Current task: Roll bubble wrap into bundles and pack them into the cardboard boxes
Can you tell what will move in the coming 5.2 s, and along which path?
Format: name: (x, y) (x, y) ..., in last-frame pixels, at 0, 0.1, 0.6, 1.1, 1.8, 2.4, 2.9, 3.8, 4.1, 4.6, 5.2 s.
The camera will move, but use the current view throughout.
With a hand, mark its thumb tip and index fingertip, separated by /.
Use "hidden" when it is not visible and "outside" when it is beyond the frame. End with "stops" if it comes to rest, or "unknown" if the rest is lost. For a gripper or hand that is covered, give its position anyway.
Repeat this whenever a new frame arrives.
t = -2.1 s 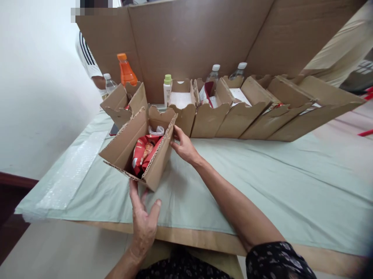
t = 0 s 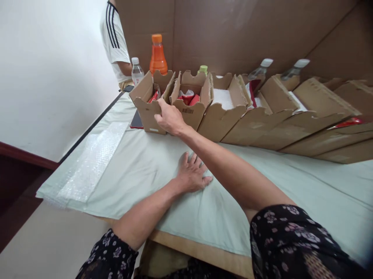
cardboard box with white label and red snack packets: (153, 102) (151, 103) (186, 169) (250, 186) (257, 154) (255, 159) stops
bubble wrap sheet: (92, 163) (92, 163) (92, 163) (92, 163) (92, 163) (92, 163) (96, 155) (164, 184) (193, 198) (236, 220) (221, 206)
left hand: (211, 176)/(208, 161) (211, 176)/(209, 160) (203, 230)/(206, 208) (175, 204)/(163, 187) (185, 168)/(185, 162) (162, 181)/(162, 172) (93, 179)/(97, 180) (189, 199)/(189, 203) (233, 229)/(238, 223) (193, 208)/(196, 203) (195, 205)/(196, 200)
right hand: (158, 115)/(153, 104) (159, 111)/(155, 109) (186, 155)/(181, 159) (275, 185)/(262, 162) (254, 181)/(249, 178) (254, 181)/(249, 178) (256, 180)/(250, 178) (255, 189)/(247, 183) (240, 220)/(226, 196) (284, 220)/(271, 218) (254, 222)/(246, 217)

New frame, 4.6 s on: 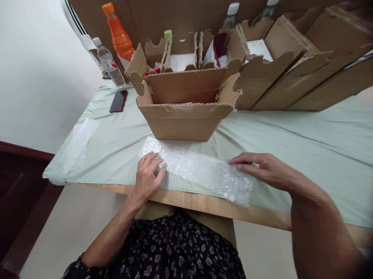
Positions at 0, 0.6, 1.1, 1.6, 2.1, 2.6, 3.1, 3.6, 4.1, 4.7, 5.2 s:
bubble wrap sheet: (197, 170) (188, 163) (185, 164) (192, 174) (195, 172) (196, 170) (196, 172) (196, 171) (194, 171) (197, 171) (194, 173)
left hand: (161, 167)/(164, 162) (165, 165)/(166, 162) (159, 166)/(161, 166) (163, 167)/(168, 162) (151, 153)/(152, 152) (150, 148)/(151, 145) (150, 151)/(148, 143) (182, 169)/(182, 152) (163, 166)/(159, 150) (152, 170)/(149, 154) (161, 202)/(165, 178)
right hand: (234, 163)/(229, 165) (212, 170)/(209, 169) (215, 171)/(209, 173) (225, 168)/(220, 172) (243, 145)/(233, 143) (242, 159)/(239, 147) (246, 155)/(251, 144) (184, 172)/(184, 152) (225, 165)/(230, 147) (253, 193)/(251, 174) (252, 202)/(244, 198)

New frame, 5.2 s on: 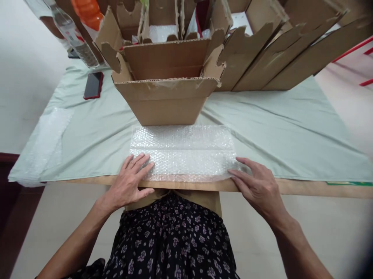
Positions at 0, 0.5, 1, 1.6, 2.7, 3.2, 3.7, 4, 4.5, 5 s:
bubble wrap sheet: (183, 154) (185, 150) (186, 146) (184, 148) (144, 153) (137, 150) (126, 138) (124, 138) (128, 137) (125, 138)
left hand: (153, 186)/(155, 163) (133, 158)/(139, 155) (140, 141)/(141, 141) (138, 145)/(136, 146) (110, 115)/(114, 114) (142, 150)/(146, 148) (122, 148)/(119, 135) (124, 149)/(117, 137) (128, 147)/(120, 133) (131, 161)/(134, 156)
right hand: (234, 174)/(228, 172) (252, 155)/(248, 158) (229, 139)/(232, 141) (221, 141)/(223, 142) (169, 170)/(158, 161) (159, 172)/(152, 173) (137, 144)/(141, 130) (141, 151)/(139, 140) (147, 158)/(138, 152) (142, 153)/(140, 154)

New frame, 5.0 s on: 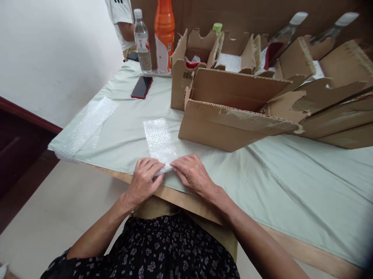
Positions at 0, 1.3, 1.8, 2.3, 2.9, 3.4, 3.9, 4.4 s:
bubble wrap sheet: (161, 146) (164, 152) (164, 159) (169, 159) (200, 175) (225, 183) (333, 86) (288, 108)
left hand: (161, 172)/(166, 167) (160, 161)/(159, 154) (159, 157)/(157, 149) (170, 166)/(171, 157) (190, 180)/(192, 172) (199, 163)/(205, 151) (186, 123)/(200, 119) (187, 128)/(202, 122)
right hand: (173, 166)/(169, 166) (169, 166)/(164, 162) (170, 171)/(167, 162) (176, 169)/(171, 165) (202, 175)/(198, 168) (233, 185)/(228, 179) (333, 95)/(345, 78) (233, 115)/(234, 117)

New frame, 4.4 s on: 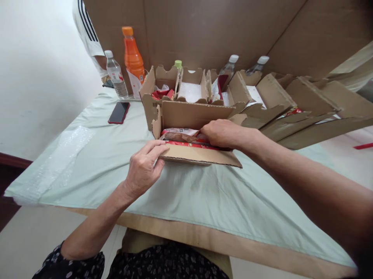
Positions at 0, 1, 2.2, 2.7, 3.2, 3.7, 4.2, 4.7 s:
cardboard box with white label and red snack packets: (194, 136) (193, 152) (146, 160) (126, 147) (122, 124) (128, 116) (128, 108) (125, 102)
bubble wrap sheet: (233, 133) (210, 148) (210, 148) (210, 148) (210, 148) hidden hidden hidden
left hand: (159, 155)/(170, 148) (167, 178)/(159, 158) (123, 181)/(116, 169) (117, 164)/(121, 159) unknown
right hand: (200, 135)/(202, 137) (211, 176)/(213, 169) (172, 188)/(176, 163) (168, 182)/(164, 165) (146, 152)/(143, 137) (149, 145)/(148, 141) (147, 147)/(143, 137) (146, 148)/(141, 140)

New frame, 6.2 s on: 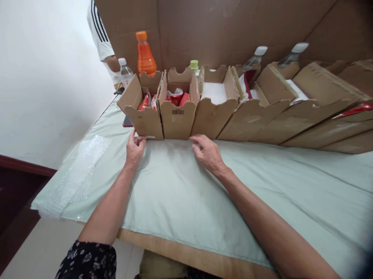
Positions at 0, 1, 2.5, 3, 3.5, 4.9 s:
rolled bubble wrap bundle: hidden hidden hidden hidden outside (291, 201)
right hand: (194, 145)/(187, 139) (179, 180)/(178, 165) outside outside outside (355, 173)/(348, 176)

